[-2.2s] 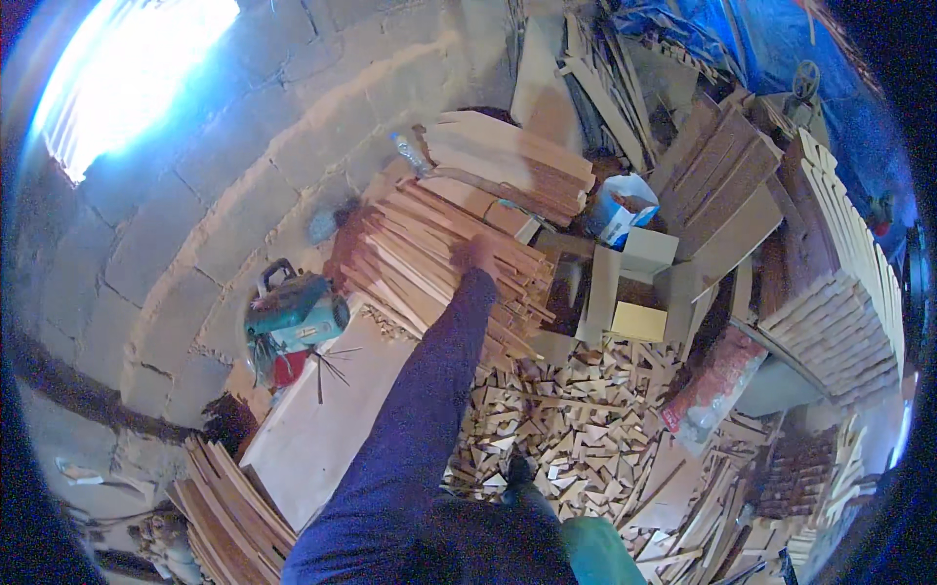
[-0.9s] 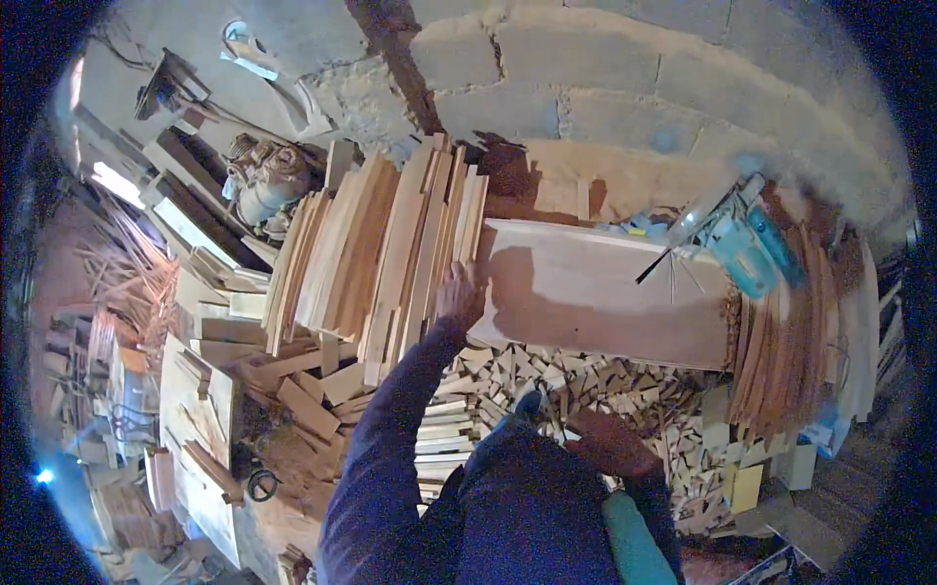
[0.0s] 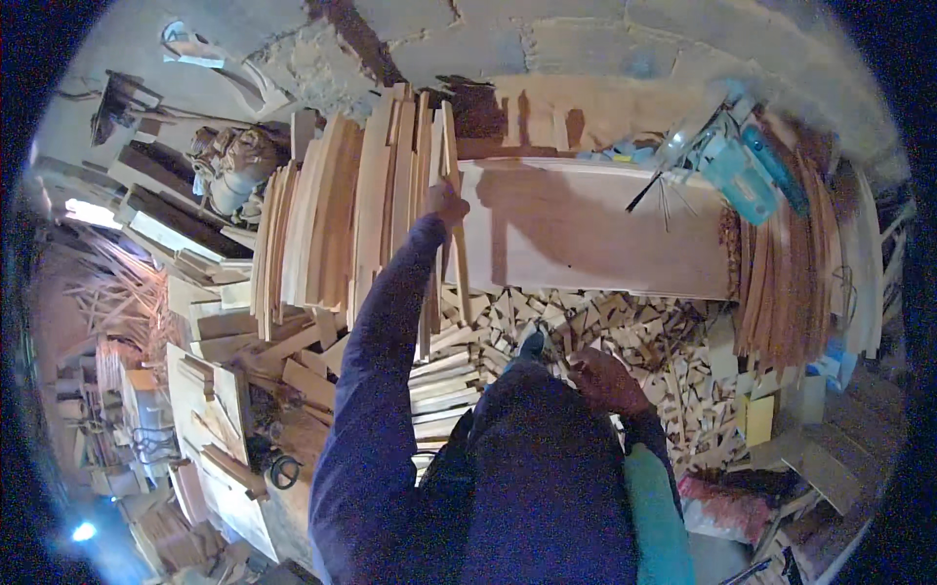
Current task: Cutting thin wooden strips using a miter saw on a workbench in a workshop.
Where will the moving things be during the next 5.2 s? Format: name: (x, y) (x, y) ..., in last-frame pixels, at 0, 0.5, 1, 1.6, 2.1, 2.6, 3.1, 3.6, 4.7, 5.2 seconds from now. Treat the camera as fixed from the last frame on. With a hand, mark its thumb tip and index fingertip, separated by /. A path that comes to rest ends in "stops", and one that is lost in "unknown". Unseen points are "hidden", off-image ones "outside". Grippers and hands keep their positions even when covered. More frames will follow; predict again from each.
pair of thin wooden strips: (454, 209) (522, 235) (520, 241) (512, 236) (518, 238) (524, 237) (533, 233) (530, 236) (615, 287) (644, 253)
left hand: (464, 192)/(453, 188) (521, 218)/(520, 219) (509, 247)/(513, 250) (498, 255)/(507, 254) (518, 254)/(515, 247) (523, 249)/(525, 246) (522, 244)/(535, 241) (523, 236)/(537, 235) (549, 311)/(552, 296) (573, 269)/(576, 251)
right hand: (570, 379)/(571, 364) (557, 306)/(542, 307) (557, 308)/(549, 320) (560, 313)/(568, 312) (556, 318)/(558, 314) (553, 317)/(545, 317) (553, 313)/(552, 315) (545, 318)/(541, 322) (687, 274)/(682, 268) (717, 277)/(711, 265)

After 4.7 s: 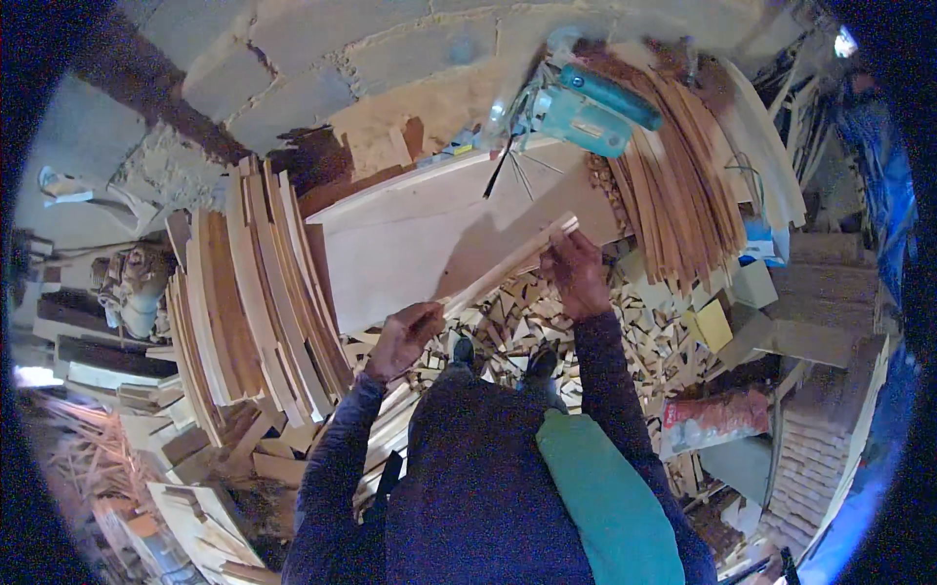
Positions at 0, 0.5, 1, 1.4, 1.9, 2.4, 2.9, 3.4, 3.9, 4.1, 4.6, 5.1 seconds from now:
pair of thin wooden strips: (490, 278) (508, 233) (525, 255) (528, 259) (515, 256) (485, 254) (445, 236) (448, 237) (435, 213) (431, 214) (425, 199) (420, 189)
left hand: (439, 325)/(437, 310) (447, 276)/(443, 258) (467, 282)/(470, 267) (487, 278)/(488, 262) (483, 270)/(487, 254) (458, 267)/(459, 254) (423, 254)/(421, 235) (427, 248)/(429, 239) (411, 230)/(413, 216) (405, 227)/(408, 214) (402, 214)/(402, 202) (394, 209)/(388, 193)
right hand: (557, 237)/(550, 233) (591, 226)/(581, 216) (600, 234)/(592, 234) (619, 228)/(614, 232) (613, 219)/(611, 215) (586, 223)/(595, 217) (528, 222)/(539, 215) (543, 223)/(547, 218) (527, 177)/(531, 176) (517, 158)/(527, 154) (566, 176)/(567, 165) (502, 171)/(500, 171)

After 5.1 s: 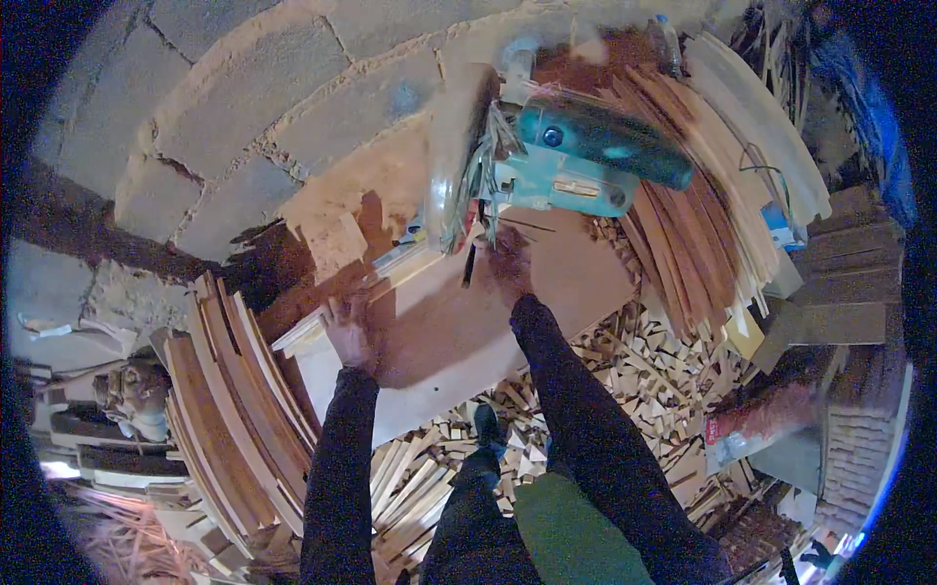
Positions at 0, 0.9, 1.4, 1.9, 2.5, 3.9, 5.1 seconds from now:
teal miter saw: (564, 162) (564, 162) (564, 162) (564, 162) (552, 158) (537, 189) (559, 147)
left hand: (366, 313)/(355, 296) (360, 309)/(351, 292) (396, 276)/(379, 247) (409, 275)/(395, 248) (412, 272)/(396, 247) (419, 269)/(405, 246) (418, 269)/(409, 244)
right hand: (481, 240)/(479, 240) (489, 239)/(492, 224) (511, 267)/(516, 250) (676, 205)/(687, 171) (555, 114)/(548, 91) (529, 219)/(555, 167) (616, 131)/(590, 89)

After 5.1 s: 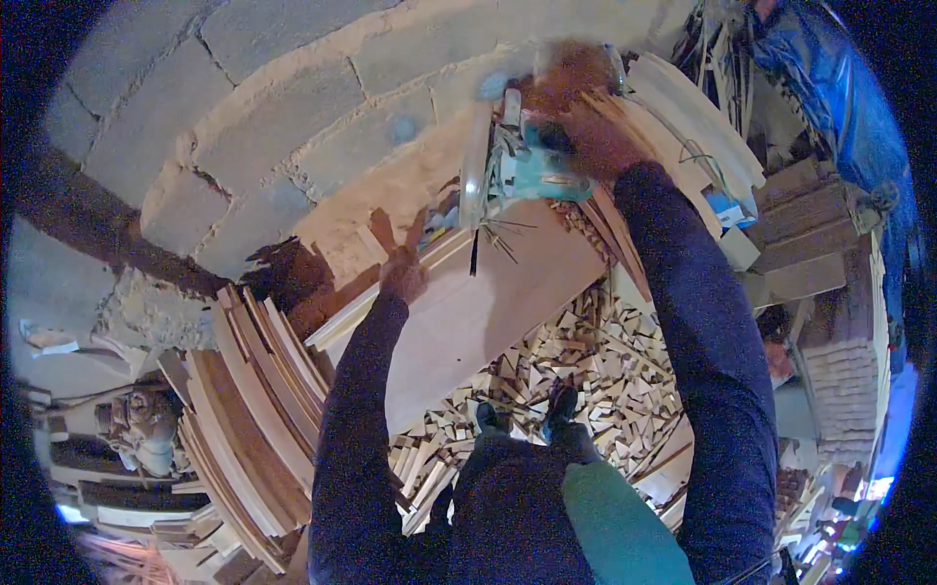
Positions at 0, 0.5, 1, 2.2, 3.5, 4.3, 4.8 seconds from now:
pair of thin wooden strips: (401, 284) (400, 285) (402, 289) (484, 297) (601, 185) (566, 207) (551, 210)
left hand: (425, 271)/(416, 251) (388, 344)/(363, 332) (342, 357)/(325, 361) (496, 387)/(485, 370) (651, 224)/(645, 220) (627, 223)/(607, 214) (586, 238)/(570, 232)
right hand: (578, 145)/(559, 118) (579, 129)/(561, 96) (567, 132)/(556, 105) (562, 135)/(546, 112) (649, 407)/(650, 407) stops

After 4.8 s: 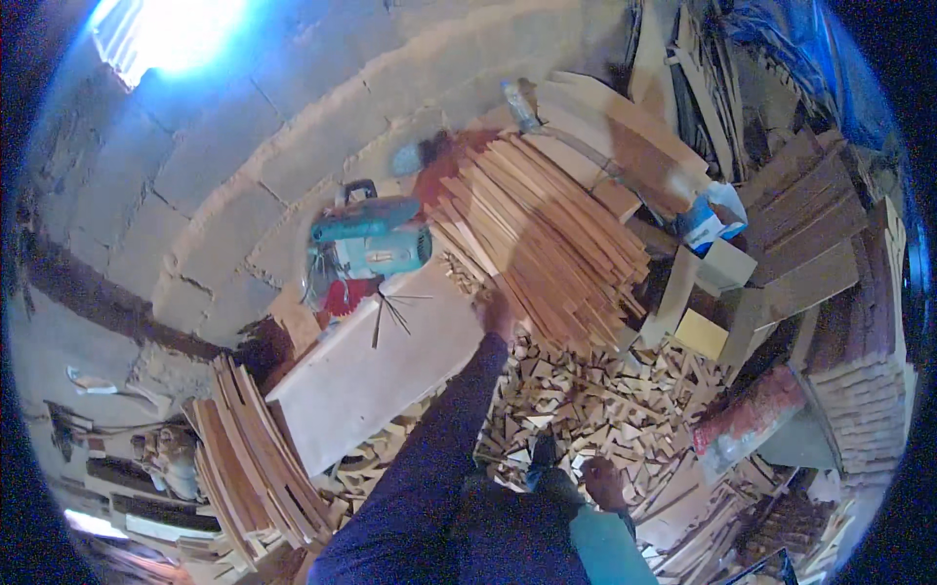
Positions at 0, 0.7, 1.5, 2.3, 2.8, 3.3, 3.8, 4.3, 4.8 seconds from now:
long thin wooden strip: hidden hidden hidden (275, 428) (278, 422) (279, 428) (305, 419) (305, 419) (294, 418)
left hand: (508, 295)/(494, 290) (499, 264)/(492, 258) (404, 440)/(395, 430) (286, 447)/(273, 445) (286, 411)/(280, 409) (287, 417)/(281, 419) (294, 390)/(288, 393) (307, 400)/(296, 400) (315, 408)/(301, 405)
right hand: (584, 470)/(586, 468) (587, 485)/(587, 487) (543, 451)/(546, 453) (466, 462)/(470, 460) (474, 468)/(476, 462) (482, 477)/(486, 473) (473, 480)/(479, 477) (463, 476)/(468, 475) (439, 479)/(446, 474)

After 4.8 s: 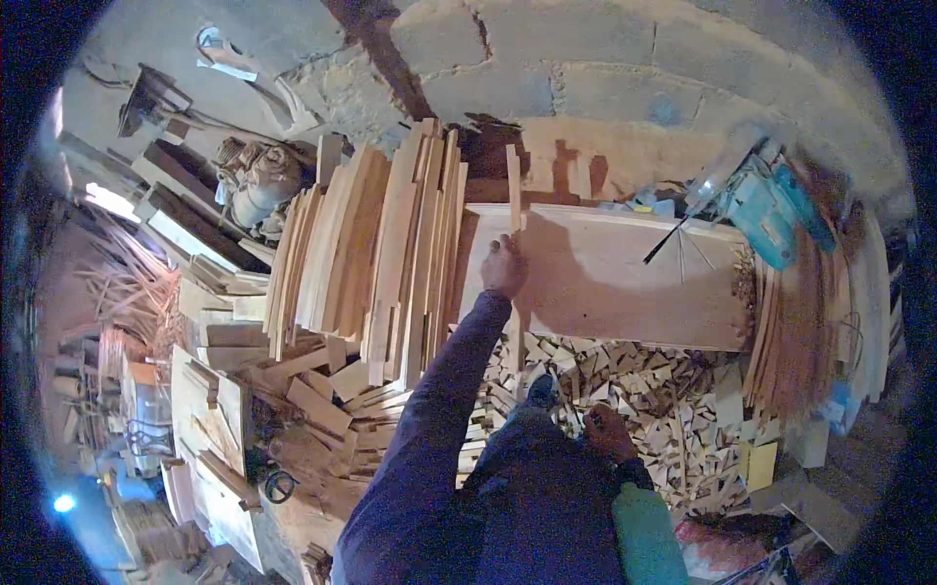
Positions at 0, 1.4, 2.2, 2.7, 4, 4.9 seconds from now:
pair of thin wooden strips: hidden (478, 259) (490, 244) (613, 292) (613, 334) (685, 273)
left hand: (519, 255)/(506, 240) (476, 254)/(462, 236) (496, 261)/(481, 245) (572, 344)/(573, 325) (545, 373)/(546, 357) (603, 276)/(613, 267)
right hand: (586, 420)/(591, 418) (586, 421)/(588, 418) (569, 384)/(571, 382) (586, 303)/(580, 305) (631, 324)/(625, 311) (758, 305)/(763, 280)

